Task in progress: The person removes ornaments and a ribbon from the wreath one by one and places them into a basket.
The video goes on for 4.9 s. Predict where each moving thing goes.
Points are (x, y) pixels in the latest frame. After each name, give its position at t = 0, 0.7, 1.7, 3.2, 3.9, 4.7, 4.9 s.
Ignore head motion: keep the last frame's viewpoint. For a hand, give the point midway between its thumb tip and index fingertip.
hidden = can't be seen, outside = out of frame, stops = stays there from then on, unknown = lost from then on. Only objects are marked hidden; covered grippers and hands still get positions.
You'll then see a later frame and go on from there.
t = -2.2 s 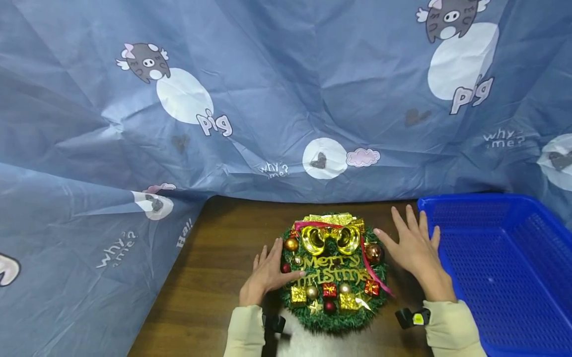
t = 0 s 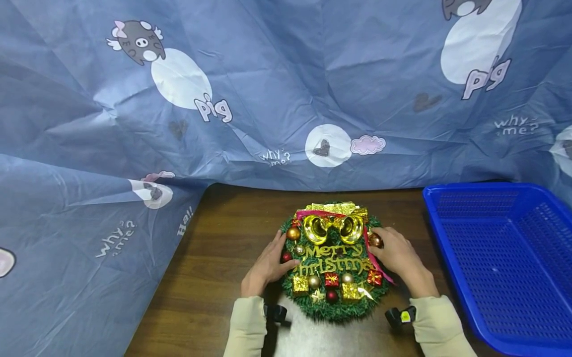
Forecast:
large shiny bronze ball ornament: (375, 241) (376, 240) (378, 238) (383, 231) (385, 228) (391, 222) (391, 222)
right hand: (363, 235) (363, 235) (364, 233) (369, 225) (372, 223) (378, 218) (378, 218)

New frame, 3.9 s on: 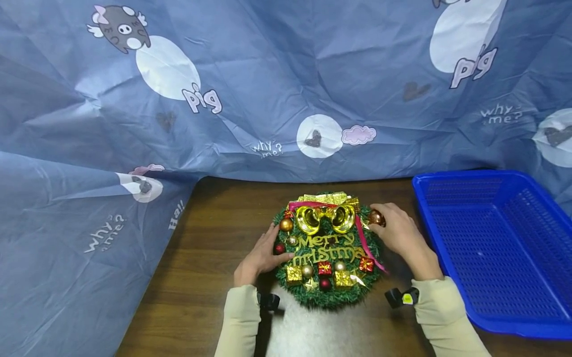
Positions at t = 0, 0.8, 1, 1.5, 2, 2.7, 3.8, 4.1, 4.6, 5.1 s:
large shiny bronze ball ornament: (376, 217) (382, 211) (382, 212) (384, 211) (385, 210) (387, 210) (390, 210) (391, 208) (394, 206) (403, 200)
right hand: (363, 213) (369, 208) (369, 208) (370, 206) (371, 207) (373, 205) (376, 205) (377, 203) (380, 201) (386, 196)

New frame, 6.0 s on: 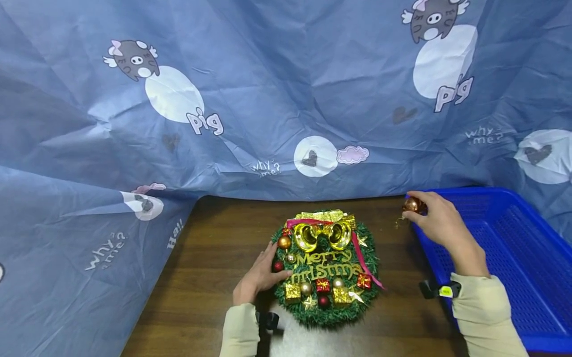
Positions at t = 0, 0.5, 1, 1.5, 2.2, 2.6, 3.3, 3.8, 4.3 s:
large shiny bronze ball ornament: (414, 205) (419, 204) (427, 203) (438, 203) (447, 204) (452, 204) (458, 206) (459, 210) (457, 215)
right hand: (396, 202) (401, 200) (409, 198) (419, 198) (428, 198) (433, 199) (439, 201) (441, 206) (440, 212)

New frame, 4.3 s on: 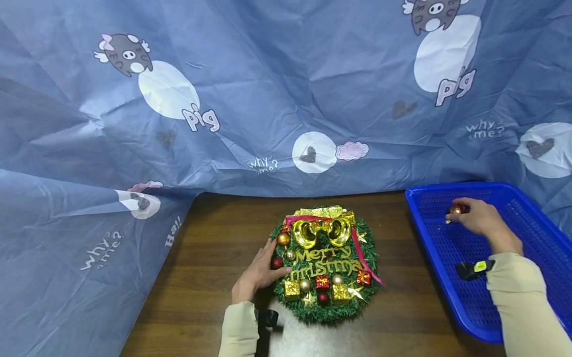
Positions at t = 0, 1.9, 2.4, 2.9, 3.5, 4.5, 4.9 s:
large shiny bronze ball ornament: (458, 211) hidden hidden (451, 228) stops

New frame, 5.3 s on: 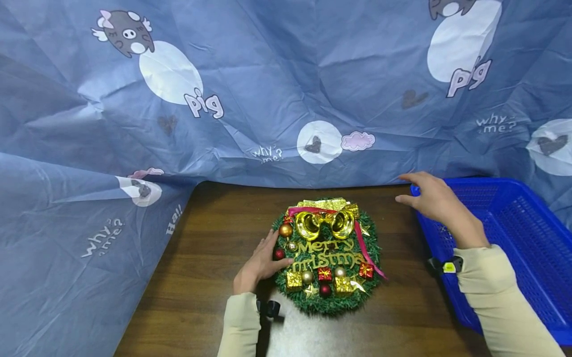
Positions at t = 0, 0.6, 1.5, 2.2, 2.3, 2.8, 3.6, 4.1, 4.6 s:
right hand: (388, 187) (374, 199) (355, 216) (345, 228) (344, 229) (338, 238) (332, 251) (332, 261) (331, 264)

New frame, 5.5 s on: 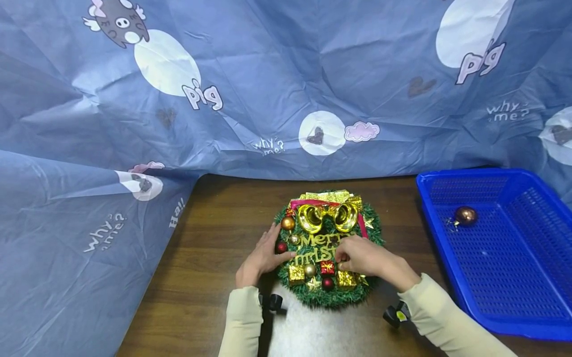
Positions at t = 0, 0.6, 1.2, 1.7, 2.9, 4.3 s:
small pale gold ball ornament: (342, 265) (343, 265) (343, 264) (346, 260) (348, 247) (371, 214)
right hand: (333, 262) (334, 264) (335, 261) (337, 255) (340, 243) (363, 211)

